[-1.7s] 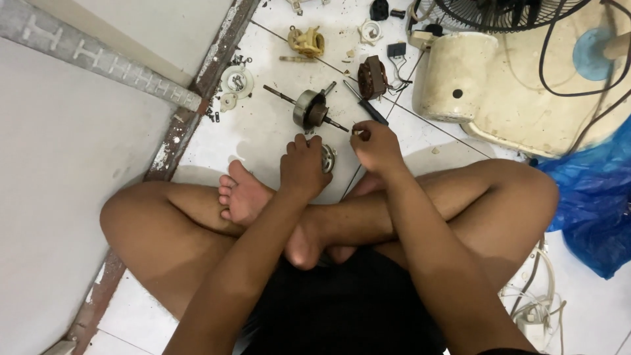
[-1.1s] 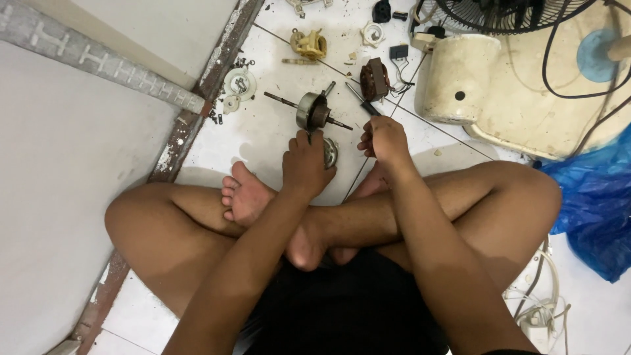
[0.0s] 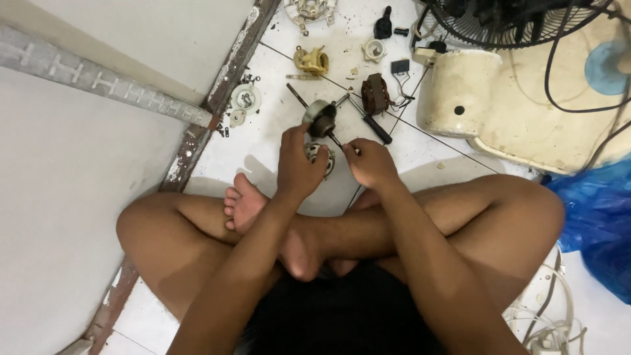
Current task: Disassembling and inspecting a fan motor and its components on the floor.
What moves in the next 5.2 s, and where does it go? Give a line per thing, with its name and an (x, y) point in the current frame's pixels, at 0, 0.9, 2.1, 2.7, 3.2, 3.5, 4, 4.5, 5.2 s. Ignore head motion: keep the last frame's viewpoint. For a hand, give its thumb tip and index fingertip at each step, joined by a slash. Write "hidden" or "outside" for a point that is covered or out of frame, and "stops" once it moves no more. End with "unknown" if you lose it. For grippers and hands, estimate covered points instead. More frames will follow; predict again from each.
cream plastic gearbox housing: (312, 61) (318, 63) (324, 167) stops
small dark round gear: hidden hidden (365, 169) (341, 162) stops
left hand: (324, 145)/(308, 124) (330, 74)/(309, 57) (327, 174)/(321, 148) (331, 169)/(321, 146) (335, 167)/(325, 144) (335, 168)/(325, 145) (332, 172)/(325, 148) (331, 165)/(323, 148) (335, 168)/(326, 148)
right hand: (350, 146)/(348, 149) (365, 132)/(359, 125) (368, 171)/(367, 156) (353, 160)/(351, 161) (347, 162)/(351, 160) (345, 160)/(348, 154) (344, 166)/(343, 160) (342, 161)/(340, 157) (343, 160)/(343, 157)

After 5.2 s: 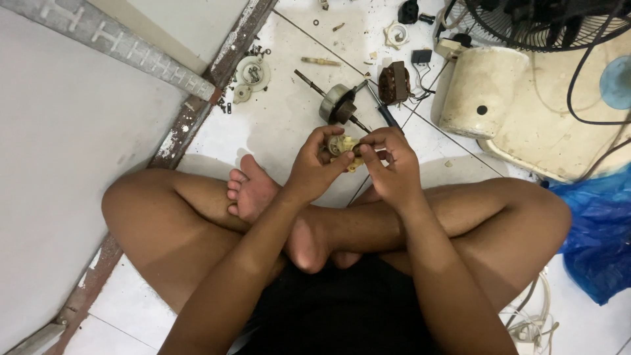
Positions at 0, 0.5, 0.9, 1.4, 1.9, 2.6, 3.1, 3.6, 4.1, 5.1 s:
cream plastic gearbox housing: (343, 148) (344, 148) (342, 142) (348, 143) (334, 132) (339, 138) (341, 138) (342, 142) stops
small dark round gear: (357, 150) (358, 150) (361, 148) (367, 156) (377, 137) (366, 140) (356, 142) stops
left hand: (352, 154)/(343, 131) (352, 154)/(344, 132) (349, 156)/(338, 126) (353, 156)/(342, 127) (337, 140)/(317, 115) (343, 144)/(329, 119) (348, 149)/(333, 123) (348, 151)/(336, 125) (350, 151)/(339, 129) (348, 151)/(341, 129)
right hand: (362, 146)/(361, 142) (362, 143)/(360, 140) (377, 135)/(371, 130) (375, 137)/(360, 146) (378, 140)/(382, 115) (372, 140)/(369, 131) (363, 141)/(361, 132) (362, 143)/(364, 133) (366, 142)/(364, 137) (363, 146)/(366, 138)

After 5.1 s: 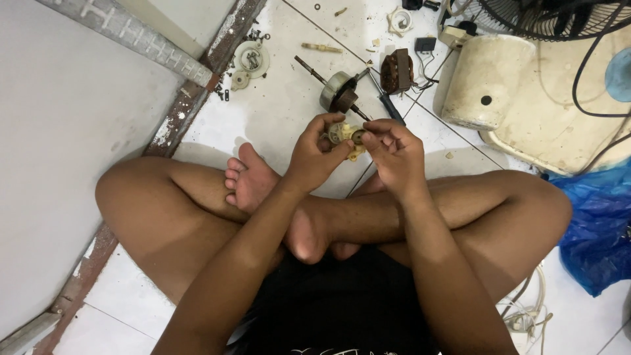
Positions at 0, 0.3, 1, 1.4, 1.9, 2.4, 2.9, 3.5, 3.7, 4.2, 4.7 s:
left hand: (350, 142)/(344, 119) (351, 138)/(337, 116) (349, 139)/(335, 116) (349, 140)/(338, 115) (352, 143)/(346, 123) (350, 144)/(345, 121) (350, 142)/(347, 121) (344, 138)/(343, 119) (348, 141)/(347, 119) (351, 143)/(355, 126) (353, 148)/(357, 132)
right hand: (366, 137)/(369, 128) (359, 135)/(364, 122) (364, 132)/(369, 128) (368, 131)/(369, 130) (369, 136)/(367, 133) (367, 138)/(367, 135) (368, 138)/(368, 133) (360, 140)/(360, 127) (362, 141)/(362, 129) (357, 144)/(360, 131) (359, 149)/(363, 139)

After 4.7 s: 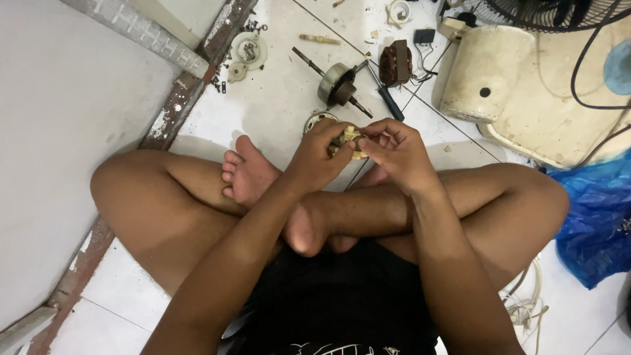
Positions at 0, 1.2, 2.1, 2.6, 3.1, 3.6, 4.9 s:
cream plastic gearbox housing: (349, 139) (347, 132) (317, 114) (318, 111) (322, 105) (334, 111) (343, 125)
small dark round gear: (356, 143) (356, 136) (320, 108) (323, 108) (327, 99) hidden hidden
cream plastic shaft pin: (319, 39) (319, 39) (319, 39) (316, 36) (357, 58) (360, 122) (361, 131)
left hand: (352, 142)/(356, 126) (350, 135)/(352, 117) (316, 111)/(315, 100) (317, 112)/(315, 99) (320, 113)/(310, 96) (339, 124)/(327, 104) (343, 138)/(340, 109)
right hand: (358, 143)/(362, 133) (359, 135)/(360, 120) (367, 63)/(364, 48) (321, 46)/(325, 36) (360, 68)/(361, 58) (374, 129)/(371, 125) (367, 126)/(360, 146)

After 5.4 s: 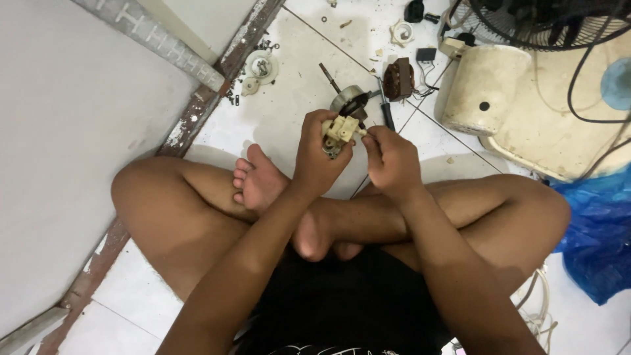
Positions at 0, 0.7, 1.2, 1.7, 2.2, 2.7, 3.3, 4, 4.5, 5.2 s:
cream plastic gearbox housing: (341, 130) (349, 138) (344, 131) (346, 135) (338, 128) (346, 138) (346, 147) (349, 128) (358, 125) (362, 126)
cream plastic shaft pin: (362, 132) (365, 145) (360, 137) (362, 141) (358, 139) (363, 153) (363, 165) (371, 136) (378, 129) (382, 130)
left hand: (349, 140)/(335, 115) (347, 154)/(349, 126) (347, 143)/(337, 110) (347, 148)/(343, 116) (346, 138)/(330, 108) (353, 150)/(348, 115) (350, 155)/(352, 121) (356, 144)/(343, 105) (345, 140)/(341, 107) (353, 139)/(349, 113)
right hand: (364, 137)/(367, 134) (370, 138)/(365, 152) (362, 138)/(357, 143) (368, 141)/(358, 157) (368, 143)/(361, 117) (365, 174)/(358, 127) (368, 183)/(359, 140) (380, 146)/(377, 118) (385, 131)/(374, 138) (390, 133)/(381, 131)

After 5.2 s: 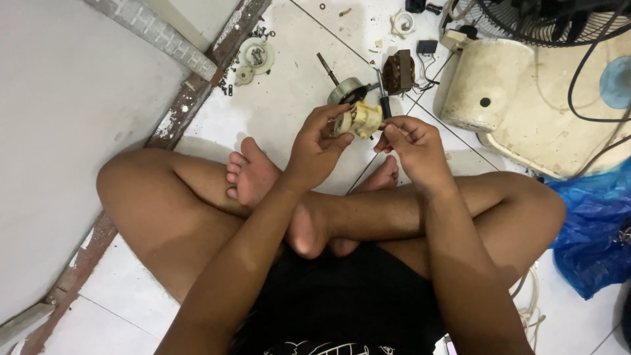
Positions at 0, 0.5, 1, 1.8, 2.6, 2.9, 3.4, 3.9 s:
cream plastic gearbox housing: (361, 120) (360, 123) (366, 126) (368, 127) (357, 138) (345, 127) (313, 131) (316, 131)
cream plastic shaft pin: (382, 125) (382, 125) (389, 124) (389, 123) hidden hidden (311, 163) (314, 156)
left hand: (351, 134)/(348, 106) (357, 136)/(342, 113) (363, 147)/(354, 113) (362, 145)/(356, 112) (366, 151)/(358, 117) (347, 133)/(339, 106) (287, 101)/(308, 111) (307, 102)/(311, 113)
right hand: (389, 128)/(381, 125) (390, 127)/(382, 126) (401, 117)/(387, 132) (398, 114)/(389, 136) (364, 139)/(354, 132) (379, 130)/(369, 118) (386, 128)/(394, 111) (379, 137)/(385, 132)

